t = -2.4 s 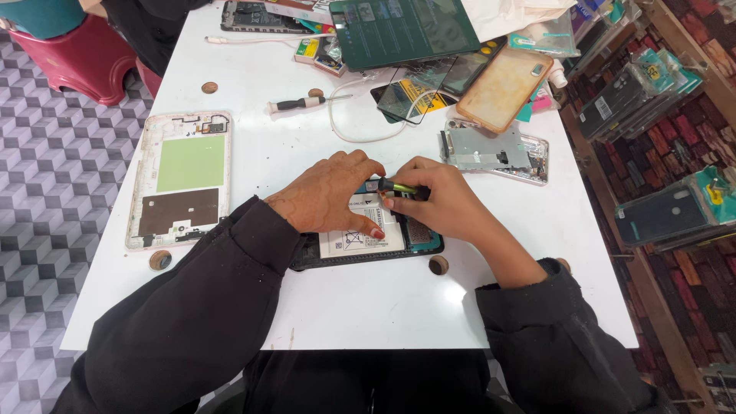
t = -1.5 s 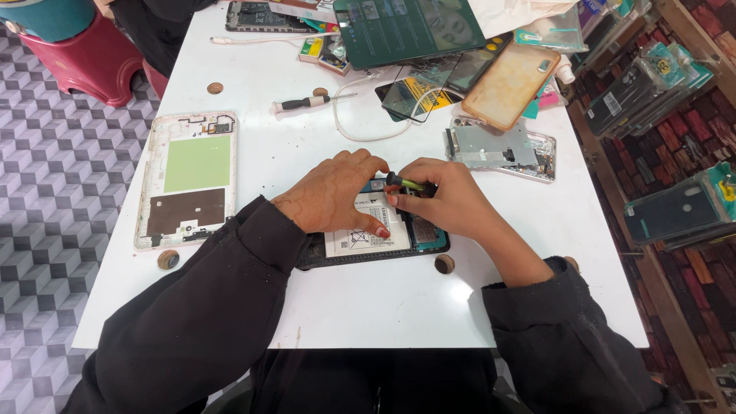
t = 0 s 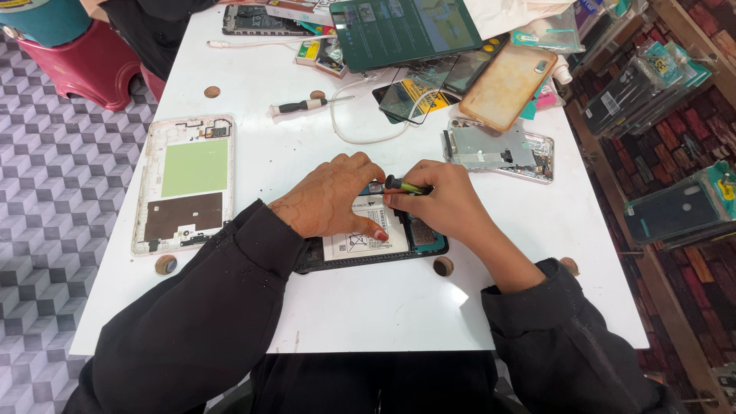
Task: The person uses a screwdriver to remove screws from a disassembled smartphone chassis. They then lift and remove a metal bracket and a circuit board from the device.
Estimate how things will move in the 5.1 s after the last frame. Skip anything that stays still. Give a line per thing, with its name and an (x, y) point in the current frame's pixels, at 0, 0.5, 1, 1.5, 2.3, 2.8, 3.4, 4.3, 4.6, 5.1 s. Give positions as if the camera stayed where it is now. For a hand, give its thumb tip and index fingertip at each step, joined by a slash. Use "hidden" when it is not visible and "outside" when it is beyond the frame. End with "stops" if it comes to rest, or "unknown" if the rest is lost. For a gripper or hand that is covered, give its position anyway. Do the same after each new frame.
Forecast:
green and black screwdriver: (409, 187) (413, 178) (413, 179) (458, 150) (437, 156) (441, 155) stops
left hand: (384, 244)/(381, 182) (384, 243)/(382, 181) (390, 212)/(380, 192) (388, 206)/(380, 193) (392, 214)/(375, 185) (392, 215)/(381, 189) (386, 206)/(379, 196) (381, 210)/(383, 199) stops
right hand: (389, 201)/(402, 200) (389, 201)/(393, 188) (394, 199)/(396, 192) (458, 127)/(437, 146) (429, 142)/(453, 120) (437, 135)/(457, 123) stops

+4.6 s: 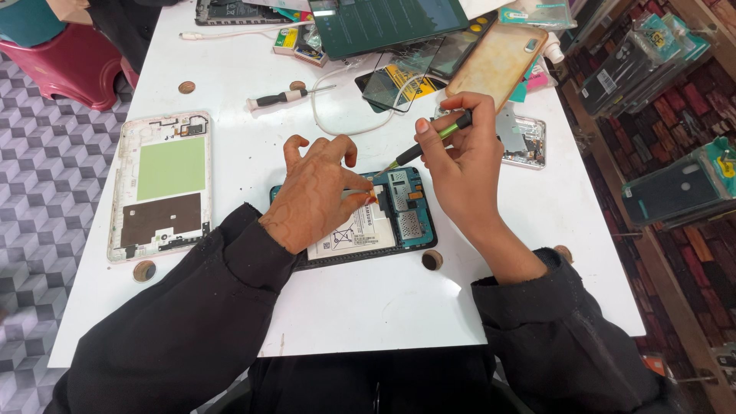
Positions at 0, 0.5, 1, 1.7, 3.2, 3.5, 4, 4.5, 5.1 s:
green and black screwdriver: (430, 140) (430, 141) (430, 142) (429, 142) (429, 172) (429, 170) (428, 169) (430, 169) (435, 160)
left hand: (368, 201)/(371, 194) (369, 201)/(370, 198) (369, 199)/(364, 186) (366, 197)/(368, 190) (378, 203)/(359, 180) stops
right hand: (421, 120)/(444, 108) (421, 121)/(444, 108) (421, 120)/(444, 108) (419, 122)/(443, 109) (427, 181)/(445, 170) (425, 180)/(420, 166) (425, 176)/(420, 166) (428, 175)/(424, 164) (432, 166)/(432, 155)

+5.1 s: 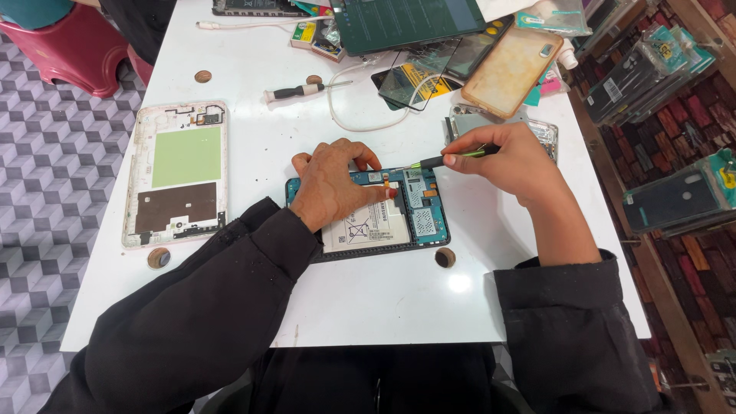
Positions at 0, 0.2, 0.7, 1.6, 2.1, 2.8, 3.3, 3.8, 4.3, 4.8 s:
green and black screwdriver: (451, 159) (452, 161) (448, 164) (446, 163) (445, 163) (443, 164) (485, 103) (511, 42) (463, 65) (461, 64)
right hand: (448, 165)/(448, 154) (446, 169)/(446, 157) (443, 171)/(442, 160) (441, 167)/(443, 157) (442, 167)/(443, 156) (440, 167)/(443, 157) (483, 111)/(488, 90) (481, 43)/(509, 19) (475, 73)/(467, 12) (474, 72)/(468, 4)

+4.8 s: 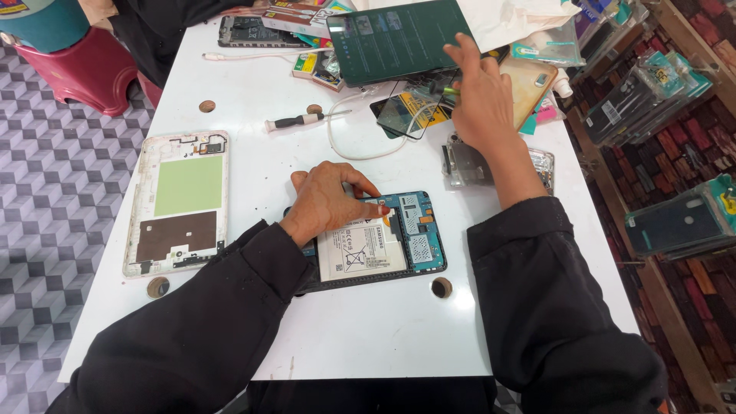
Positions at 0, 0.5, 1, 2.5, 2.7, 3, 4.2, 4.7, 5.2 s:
green and black screwdriver: (455, 92) (457, 97) (443, 100) (368, 184) (353, 192) (343, 197) (330, 187) (342, 187) (390, 153)
left hand: (387, 218)/(374, 202) (385, 215)/(381, 211) (384, 214)/(381, 214) (292, 236)/(277, 210) (292, 239)/(277, 213) (294, 239)/(279, 212) (265, 158)/(251, 147) (219, 176)/(217, 165) (268, 215)/(251, 192)
right hand: (468, 100)/(461, 36) (463, 95)/(475, 34) (450, 97)/(465, 42) (341, 179)/(335, 178) (319, 217)/(324, 189) (310, 238)/(317, 192) (306, 239)/(319, 189) (306, 212)/(323, 184) (352, 133)/(348, 155)

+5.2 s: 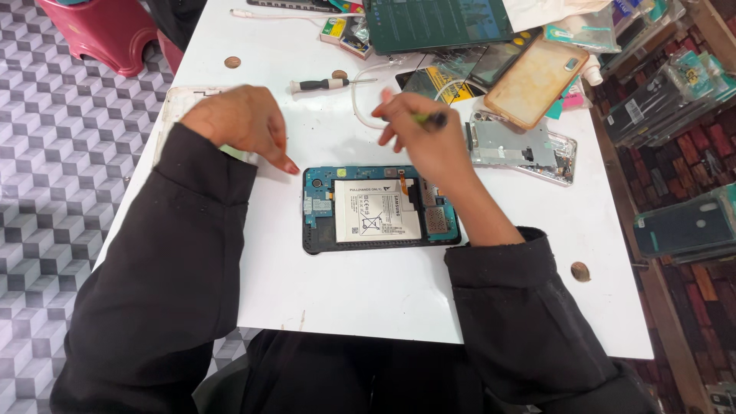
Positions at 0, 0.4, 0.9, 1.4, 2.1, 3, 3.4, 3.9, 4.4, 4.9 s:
green and black screwdriver: (419, 118) (371, 124) (361, 129) (347, 142) (359, 145) (358, 150) (346, 154) (344, 153) (346, 155) (340, 161)
opened device chassis with white battery: (379, 208) (376, 206) (385, 211) (391, 216) (404, 213) stops
left hand: (288, 175)/(271, 150) (302, 192)/(284, 164) (309, 183)/(305, 164) (324, 185)/(323, 166) (335, 185)/(343, 168) (340, 190)/(340, 172) (334, 200)/(334, 170) (332, 202)/(339, 169) stops
right hand: (383, 94)/(375, 119) (343, 135)/(340, 130) (354, 118)/(354, 162) (338, 148)/(363, 91) (347, 166)/(378, 95) (349, 170)/(372, 101) (346, 171)/(360, 115) (346, 168)/(361, 111) (345, 174)/(358, 119) (335, 181)/(345, 131)

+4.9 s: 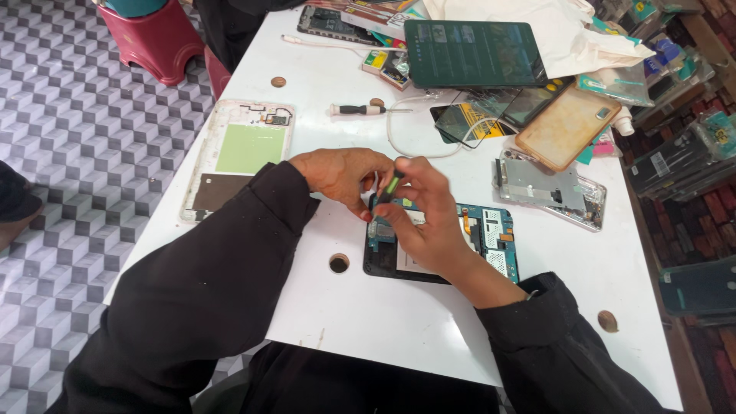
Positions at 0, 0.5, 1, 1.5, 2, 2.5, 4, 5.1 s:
right hand: (380, 207)/(401, 163) (373, 206)/(394, 159) (377, 209)/(396, 165) (378, 213)/(400, 163) (382, 208)/(399, 162) (383, 205)/(398, 158) (390, 196)/(406, 148) (392, 196)/(408, 150)

